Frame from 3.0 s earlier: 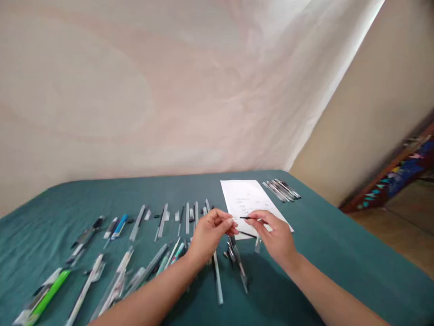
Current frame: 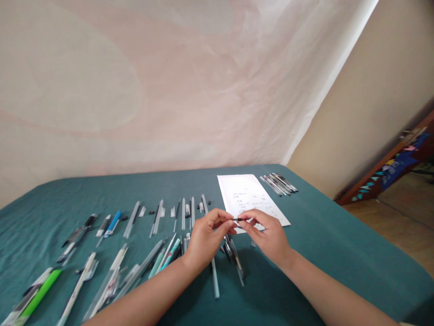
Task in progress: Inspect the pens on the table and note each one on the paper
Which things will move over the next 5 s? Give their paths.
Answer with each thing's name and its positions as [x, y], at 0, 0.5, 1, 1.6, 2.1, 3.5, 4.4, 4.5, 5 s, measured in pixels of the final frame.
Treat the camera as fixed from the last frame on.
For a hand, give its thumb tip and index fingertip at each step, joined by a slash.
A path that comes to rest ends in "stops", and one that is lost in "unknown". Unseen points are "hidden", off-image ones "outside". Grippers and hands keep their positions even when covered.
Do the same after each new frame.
clear pen barrel with black tip: [248, 220] [247, 221] [247, 221] [257, 208] [246, 224] [248, 224] stops
right hand: [244, 223]/[239, 220] [242, 223]/[238, 220] [241, 223]/[237, 220] [253, 205]/[248, 209] [240, 225]/[240, 234] [240, 225]/[237, 223] [242, 225]/[241, 222] stops

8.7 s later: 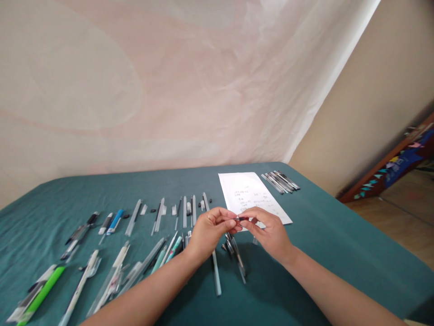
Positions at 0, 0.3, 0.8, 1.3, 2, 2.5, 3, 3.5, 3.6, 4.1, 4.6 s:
clear pen barrel with black tip: [251, 219] [252, 220] [253, 220] [254, 223] [255, 224] stops
left hand: [238, 221]/[235, 218] [239, 222]/[236, 218] [238, 223]/[237, 221] [237, 222]/[236, 222] [238, 221]/[235, 225] [238, 219]/[235, 228] [238, 220]/[234, 232] [238, 218]/[231, 236] [238, 218]/[232, 236] [238, 218]/[230, 241] [234, 214]/[228, 237]

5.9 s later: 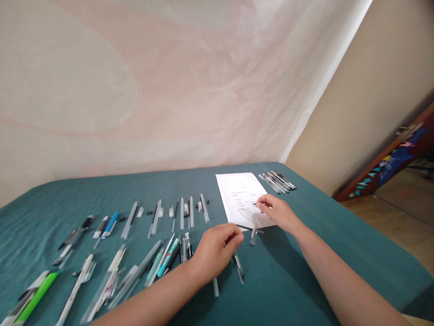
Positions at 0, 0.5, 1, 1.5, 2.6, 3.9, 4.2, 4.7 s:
clear pen barrel with black tip: [265, 205] [263, 215] [256, 213] [249, 213] [251, 213] [247, 217] stops
clear pen cap: [254, 236] [254, 236] [246, 231] [219, 211] hidden [222, 212] stops
left hand: [242, 236]/[243, 244] [259, 270]/[261, 251] [246, 246]/[247, 229] [222, 217]/[222, 217] [231, 234]/[231, 235] [233, 224]/[235, 219] [233, 220]/[231, 219] [235, 222]/[231, 221]
right hand: [258, 205]/[258, 206] [255, 218]/[256, 219] [251, 218]/[251, 217] [243, 216]/[242, 215] [247, 214]/[244, 213] [242, 219]/[238, 217] [242, 221]/[239, 219] [240, 224]/[238, 219]

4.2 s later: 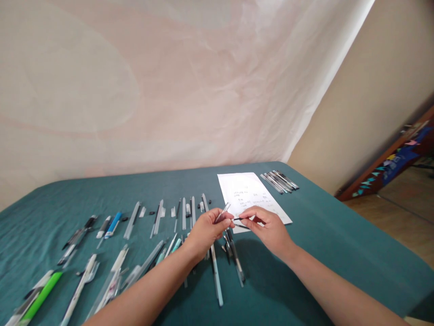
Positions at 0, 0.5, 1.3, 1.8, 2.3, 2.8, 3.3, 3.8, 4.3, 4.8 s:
left hand: [235, 221]/[233, 220] [237, 222]/[233, 221] [241, 224]/[236, 222] [240, 222]/[236, 222] [241, 226]/[236, 223] stops
right hand: [245, 221]/[241, 220] [243, 224]/[240, 219] [249, 225]/[245, 222] [248, 226]/[246, 223] stops

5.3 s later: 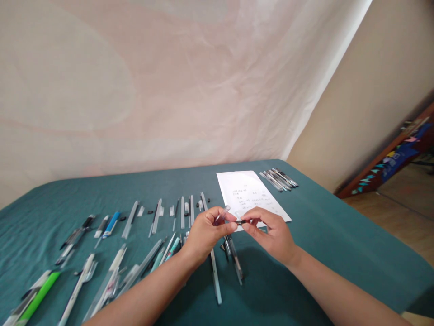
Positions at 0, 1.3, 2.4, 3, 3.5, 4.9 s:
clear pen barrel with black tip: [253, 221] [250, 214] [255, 213] [252, 229] hidden [243, 236]
clear pen cap: [223, 213] [231, 215] [223, 205] [221, 206] [235, 230] [227, 226]
thin black pen refill: hidden [242, 225] [242, 225] [242, 226] [254, 203] [262, 203]
left hand: [240, 227]/[234, 223] [232, 217]/[233, 216] [226, 208]/[226, 209] [222, 205]/[224, 204] [242, 228]/[239, 231] [235, 222]/[234, 223]
right hand: [246, 226]/[243, 222] [245, 217]/[243, 214] [246, 214]/[244, 215] [248, 228]/[247, 229] [255, 203]/[250, 201] [259, 205]/[258, 207]

